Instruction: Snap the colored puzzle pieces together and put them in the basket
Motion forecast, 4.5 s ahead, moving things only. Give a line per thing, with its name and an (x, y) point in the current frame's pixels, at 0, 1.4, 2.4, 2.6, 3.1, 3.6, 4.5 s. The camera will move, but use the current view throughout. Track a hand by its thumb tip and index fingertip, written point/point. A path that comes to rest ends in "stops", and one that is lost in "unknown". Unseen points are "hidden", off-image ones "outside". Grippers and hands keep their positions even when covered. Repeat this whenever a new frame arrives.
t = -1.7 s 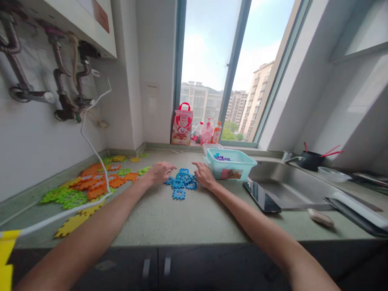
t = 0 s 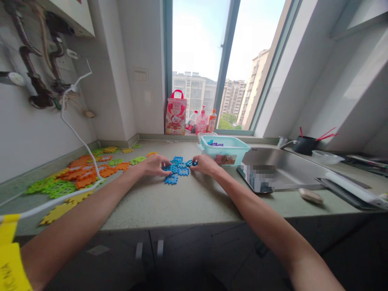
stack of blue puzzle pieces: (190, 163) (189, 161) (185, 165) (186, 164) (184, 165) (184, 165) (178, 161)
right hand: (191, 167)/(193, 164) (187, 166)/(186, 160) (184, 170)/(185, 165) (184, 171)/(184, 164) (241, 177)/(244, 167) (244, 178)/(254, 167) (179, 163)/(175, 156)

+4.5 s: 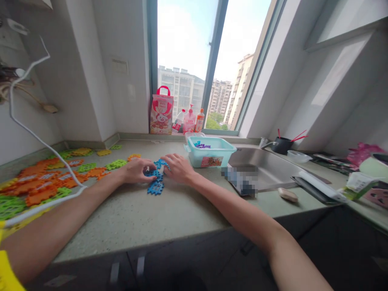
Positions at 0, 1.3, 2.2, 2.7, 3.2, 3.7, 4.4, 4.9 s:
stack of blue puzzle pieces: (162, 165) (171, 171) (172, 170) (173, 171) (173, 157) (164, 161) (167, 154) (158, 165)
small bunch of blue puzzle pieces: (152, 172) (149, 167) (151, 166) (156, 164) (156, 163) (155, 174) (156, 171) (155, 170)
left hand: (156, 178)/(156, 173) (149, 173)/(153, 162) (151, 171)/(153, 164) (157, 169)/(158, 161) (155, 168)/(157, 160) (153, 180)/(160, 172) (154, 177)/(158, 163) (153, 176)/(157, 157)
right hand: (164, 167)/(160, 160) (172, 176)/(168, 171) (170, 177)/(168, 171) (172, 177)/(168, 172) (171, 161)/(171, 158) (163, 166)/(161, 161) (164, 160)/(164, 154) (158, 175)/(154, 165)

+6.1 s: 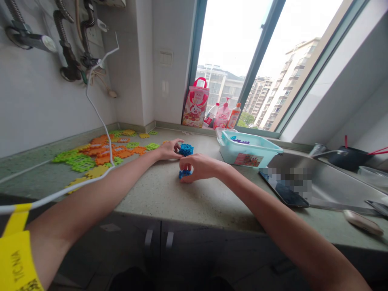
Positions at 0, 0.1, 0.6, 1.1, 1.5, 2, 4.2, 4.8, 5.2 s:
blue square puzzle piece: (185, 173) (185, 172) (197, 145) (191, 150) (192, 149) (192, 148) hidden hidden hidden
right hand: (182, 182)/(182, 174) (183, 178)/(181, 171) (194, 149)/(193, 143) (194, 155)/(194, 141) (192, 163)/(191, 144) (193, 161)/(190, 146) unknown

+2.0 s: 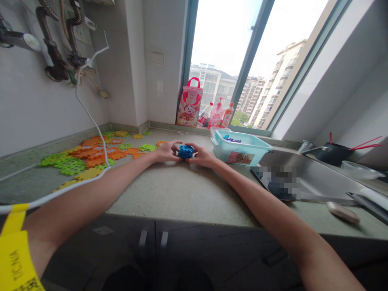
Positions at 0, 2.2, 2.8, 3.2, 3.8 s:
left hand: (181, 160)/(183, 144) (183, 160)/(184, 144) (183, 159)/(184, 145) (182, 159)/(183, 147) (182, 160)/(184, 155)

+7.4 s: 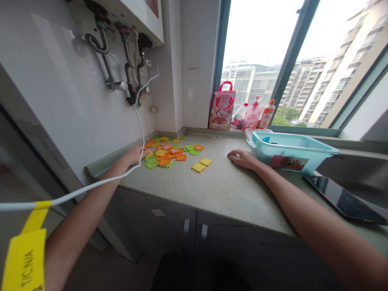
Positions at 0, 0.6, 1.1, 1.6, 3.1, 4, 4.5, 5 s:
yellow square puzzle piece: (160, 153) (160, 153) (163, 151) (161, 150) (212, 159) stops
yellow square puzzle piece: hidden (157, 145) hidden hidden (197, 146) stops
yellow square puzzle piece: hidden hidden hidden hidden hidden hidden (178, 136) (197, 156)
left hand: (151, 152)/(148, 151) (158, 149)/(160, 142) (163, 155)/(166, 149) (165, 153)/(161, 150) (167, 144)/(162, 145) (166, 145)/(158, 143) (180, 137)/(181, 136) (191, 149)/(188, 144)

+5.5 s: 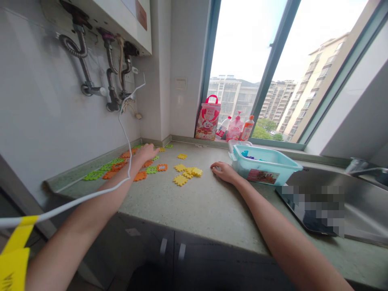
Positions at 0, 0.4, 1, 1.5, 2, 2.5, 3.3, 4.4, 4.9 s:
left hand: (158, 151)/(153, 149) (144, 149)/(147, 147) (139, 148)/(142, 145) (145, 149)/(142, 145) (140, 145)/(142, 141) (146, 148)/(150, 145) (139, 142)/(142, 138) (147, 151)/(144, 150) (145, 149)/(148, 147)

